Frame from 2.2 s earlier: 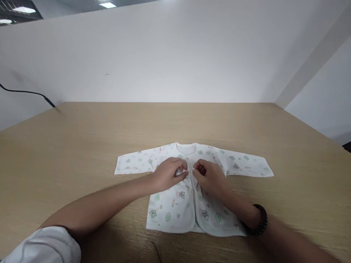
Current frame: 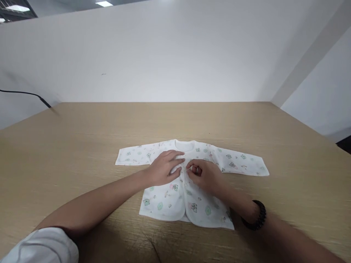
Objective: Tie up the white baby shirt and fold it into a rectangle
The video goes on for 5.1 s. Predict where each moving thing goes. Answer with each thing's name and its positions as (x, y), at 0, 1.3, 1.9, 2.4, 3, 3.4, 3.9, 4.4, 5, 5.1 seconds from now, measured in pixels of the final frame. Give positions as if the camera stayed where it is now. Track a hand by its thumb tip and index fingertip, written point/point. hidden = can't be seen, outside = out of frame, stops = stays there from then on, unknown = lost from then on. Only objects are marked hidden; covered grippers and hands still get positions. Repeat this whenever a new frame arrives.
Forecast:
left hand: (180, 169)/(187, 163) (184, 187)/(184, 186) (184, 183)/(178, 186) (181, 187)/(185, 180) (184, 183)/(187, 180) (185, 182)/(190, 171) (181, 194)/(191, 166) (139, 153)/(135, 149) (132, 147)/(138, 145) (132, 151)/(139, 151)
right hand: (191, 171)/(190, 172) (191, 184)/(189, 188) (188, 188)/(188, 188) (188, 186)/(194, 185) (189, 186)/(188, 177) (190, 205)/(189, 173) (202, 181)/(200, 165) (238, 158)/(235, 151) (252, 156)/(251, 157) (253, 158)/(249, 163)

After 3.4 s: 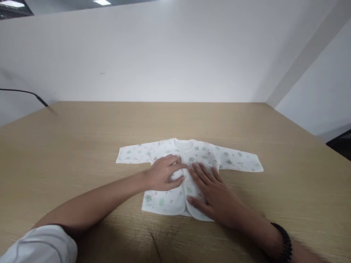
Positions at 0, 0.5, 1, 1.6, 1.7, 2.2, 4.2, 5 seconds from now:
white patterned baby shirt: (184, 175) (185, 174) (185, 174) (185, 174) (186, 174) (189, 124) (182, 164) (182, 165)
left hand: (184, 179)/(189, 169) (181, 190)/(190, 164) (139, 151)/(135, 147) (132, 146)/(138, 143) (132, 149)/(139, 149) (126, 119)/(130, 110) (137, 137)/(137, 138) (135, 149)/(142, 139)
right hand: (189, 200)/(188, 170) (201, 177)/(198, 162) (235, 156)/(232, 150) (248, 153)/(247, 155) (249, 156)/(245, 161) (267, 144)/(266, 128) (234, 165)/(218, 151) (209, 166)/(205, 164)

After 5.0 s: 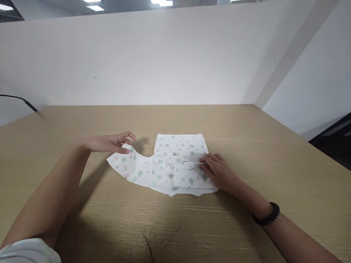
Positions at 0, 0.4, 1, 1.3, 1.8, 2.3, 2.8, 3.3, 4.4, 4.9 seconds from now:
white patterned baby shirt: (175, 166) (176, 166) (175, 166) (178, 164) (178, 164) (178, 164) (181, 164) (181, 164) (180, 160) (182, 163)
left hand: (129, 152)/(136, 142) (129, 150)/(136, 141) (128, 148)/(136, 140) (157, 147)/(160, 137) (155, 165)/(160, 155) (162, 171)/(165, 155) (170, 200)/(179, 171) (160, 192)/(174, 168) (158, 182)/(164, 169) (155, 171)/(163, 173)
right hand: (202, 166)/(199, 164) (201, 163)/(200, 162) (190, 180)/(192, 157) (196, 170)/(198, 151) (190, 175)/(193, 175) (194, 173)/(195, 175) (185, 191)/(183, 166) (201, 184)/(204, 153) (214, 178)/(211, 181) (217, 173)/(206, 170)

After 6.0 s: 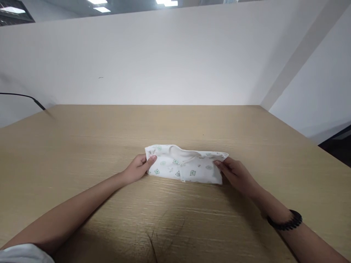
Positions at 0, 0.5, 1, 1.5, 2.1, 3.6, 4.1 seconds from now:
left hand: (157, 158)/(155, 167) (162, 165)/(164, 157) (158, 160)/(154, 145) (167, 188)/(175, 165) (156, 157)/(155, 149) (169, 187)/(175, 164) (170, 190)/(170, 163)
right hand: (216, 162)/(221, 171) (213, 163)/(223, 172) (211, 164)/(217, 166) (205, 169)/(206, 156) (213, 163)/(209, 161) (202, 173)/(197, 159) (201, 176)/(198, 163)

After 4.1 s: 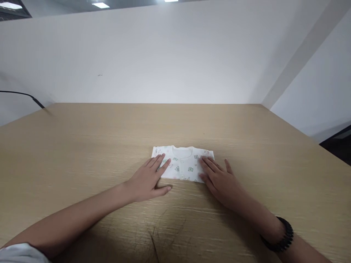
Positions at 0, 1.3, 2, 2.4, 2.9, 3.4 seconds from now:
white patterned baby shirt: (184, 164) (184, 164) (184, 164) (185, 159) (187, 171) (186, 172)
left hand: (171, 189)/(171, 162) (170, 184)/(166, 163) (181, 188)/(181, 158) (166, 159)/(166, 147) (163, 173)/(169, 162) (174, 180)/(174, 156)
right hand: (202, 175)/(199, 162) (210, 168)/(208, 159) (194, 170)/(192, 156) (211, 162)/(214, 149) (215, 172)/(209, 170) (199, 176)/(198, 156)

